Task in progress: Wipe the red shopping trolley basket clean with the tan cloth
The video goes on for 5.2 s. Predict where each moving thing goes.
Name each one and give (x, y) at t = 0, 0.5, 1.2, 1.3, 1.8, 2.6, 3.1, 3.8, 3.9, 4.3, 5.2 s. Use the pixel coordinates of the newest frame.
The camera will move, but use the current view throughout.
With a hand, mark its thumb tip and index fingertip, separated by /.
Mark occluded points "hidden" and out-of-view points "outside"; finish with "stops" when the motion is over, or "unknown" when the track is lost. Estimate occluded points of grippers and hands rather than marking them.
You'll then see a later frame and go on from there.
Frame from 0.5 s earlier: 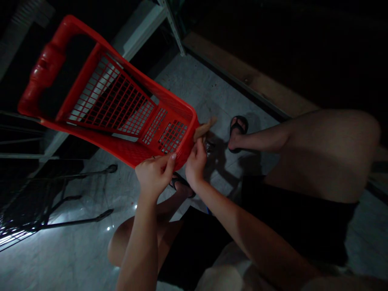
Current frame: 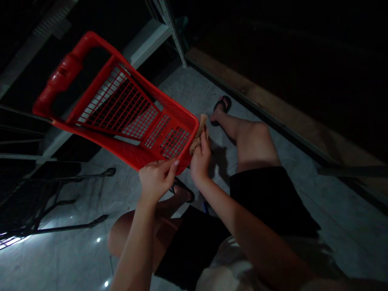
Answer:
red shopping trolley: (130, 115) (127, 125) (117, 125) (114, 128) (116, 128) (115, 132) (115, 137) (110, 141) (109, 141) (109, 139) (110, 135)
tan cloth: (199, 133) (176, 149) (142, 120) (151, 134) (146, 134) (144, 132) (134, 78) (154, 149) (156, 153) (159, 164) (146, 133)
left hand: (176, 161)/(176, 163) (144, 187)/(151, 187) (146, 187)/(153, 183) (141, 177)/(144, 168) (139, 163)/(146, 158) (141, 165)/(147, 162) stops
right hand: (198, 146)/(199, 128) (177, 160)/(167, 146) (146, 132)/(140, 114) (149, 143)/(140, 126) (143, 140)/(137, 121) (143, 140)/(134, 123) (131, 87)/(123, 82) (151, 154)/(155, 153) (152, 157)/(157, 152) (157, 169)/(159, 157) (145, 140)/(139, 130)

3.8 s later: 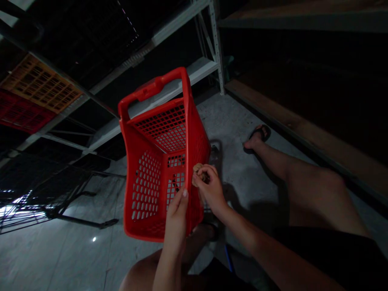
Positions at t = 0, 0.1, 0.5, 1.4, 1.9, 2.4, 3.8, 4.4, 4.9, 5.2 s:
red shopping trolley: (164, 155) (162, 155) (165, 154) (167, 151) (168, 152) (169, 146) (167, 140) (168, 144) stops
tan cloth: (199, 172) (202, 177) (201, 189) (198, 154) (199, 226) (202, 123) (200, 134) (199, 170) (204, 140) (200, 159)
left hand: (187, 189)/(190, 183) (187, 189)/(189, 184) (188, 187)/(191, 181) (190, 188)/(193, 184) (188, 192)/(190, 190) (186, 192)/(188, 189) (188, 144)/(190, 141) (187, 147)/(188, 145) (186, 158)/(186, 154) (188, 157)/(188, 153)
right hand: (196, 176)/(199, 176) (197, 180)/(202, 176) (198, 194)/(201, 181) (193, 161)/(192, 151) (197, 227)/(192, 221) (199, 128)/(195, 124) (200, 138)/(195, 131) (192, 181)/(187, 176) (206, 145)/(200, 135) (198, 162)/(194, 157)

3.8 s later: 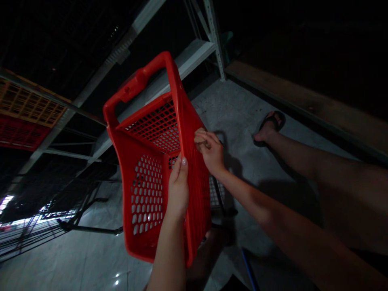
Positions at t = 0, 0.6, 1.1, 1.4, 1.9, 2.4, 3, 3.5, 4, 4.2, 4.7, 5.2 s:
red shopping trolley: (159, 155) (160, 160) (161, 163) (162, 161) (162, 162) (170, 156) (177, 160) (185, 153) (197, 149) (205, 149) (181, 157) (179, 152)
tan cloth: (201, 138) (204, 191) (206, 145) (203, 173) (200, 206) (206, 178) (218, 158) (225, 231) (219, 153) (220, 143) (220, 195) (220, 128)
left hand: (186, 157)/(188, 151) (185, 162)/(187, 156) (185, 178)/(185, 168) (186, 178)/(187, 167) (187, 178)/(188, 166) (193, 165)/(195, 157) (202, 174)/(200, 160) (207, 161)/(205, 152) (212, 159)/(207, 147) (223, 164)/(214, 140) (216, 183)/(226, 161) (222, 176)/(234, 160)
right hand: (202, 143)/(194, 135) (196, 206)/(188, 202) (209, 151)/(201, 141) (201, 177)/(196, 173) (205, 200)/(196, 197) (210, 186)/(204, 180) (222, 153)/(220, 147) (228, 242)/(223, 234) (223, 151)/(220, 145) (223, 144)/(220, 139) (219, 203)/(219, 189) (222, 134)/(219, 127)

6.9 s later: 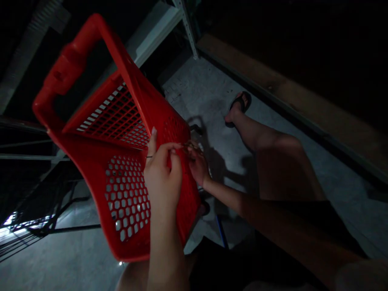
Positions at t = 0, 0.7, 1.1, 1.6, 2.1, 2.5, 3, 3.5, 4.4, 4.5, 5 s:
red shopping trolley: (130, 150) (89, 210) (91, 213) (102, 190) (115, 165) (130, 151) (144, 141) (144, 140) (145, 137) (142, 139) (146, 140)
tan cloth: (193, 150) (190, 239) (128, 260) (183, 237) (175, 222) (176, 235) (177, 209) (178, 180) (134, 184) (130, 184) (111, 186)
left hand: (171, 153)/(180, 149) (195, 257)/(173, 223) (134, 267)/(119, 247) (185, 244)/(178, 224) (191, 228)/(183, 214) (187, 238)/(175, 222) (212, 217)/(212, 204) (176, 186)/(180, 175) (207, 177)/(207, 177) (226, 178)/(224, 176) (91, 178)/(94, 174)
right hand: (187, 155)/(182, 147) (184, 239)/(181, 201) (156, 264)/(143, 248) (188, 226)/(161, 223) (192, 206)/(180, 196) (208, 189)/(207, 194) (223, 178)/(210, 171) (223, 186)/(215, 185) (224, 162)/(221, 165) (222, 159)/(220, 163) (223, 138)/(221, 143)

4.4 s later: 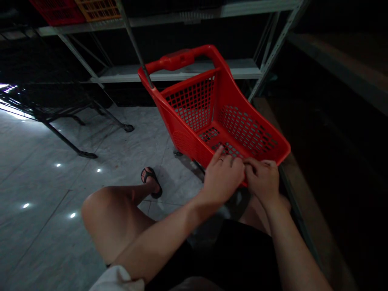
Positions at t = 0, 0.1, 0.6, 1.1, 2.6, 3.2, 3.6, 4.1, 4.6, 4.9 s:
red shopping trolley: (212, 117) (209, 117) (202, 119) (190, 121) (186, 125) (187, 122) (188, 119) (197, 119) (192, 119) (192, 118)
tan cloth: (186, 134) (183, 133) (168, 124) (221, 149) (167, 144) (143, 131) (195, 165) (238, 192) (212, 159) (231, 162)
left hand: (237, 162)/(234, 163) (247, 170)/(245, 170) (167, 111)/(168, 110) (223, 157)/(227, 151) (181, 161)/(173, 144) (158, 147)/(149, 134) (194, 180)/(195, 164) (197, 162)/(208, 155) (201, 145)/(197, 149) (211, 145)/(205, 148)
right hand: (247, 165)/(240, 167) (247, 163)/(241, 165) (253, 154)/(247, 156) (231, 151)/(225, 150) (207, 156)/(208, 158) (193, 162)/(196, 165) (199, 157)/(198, 157) (244, 190)/(252, 178) (201, 161)/(194, 153) (229, 166)/(223, 160)

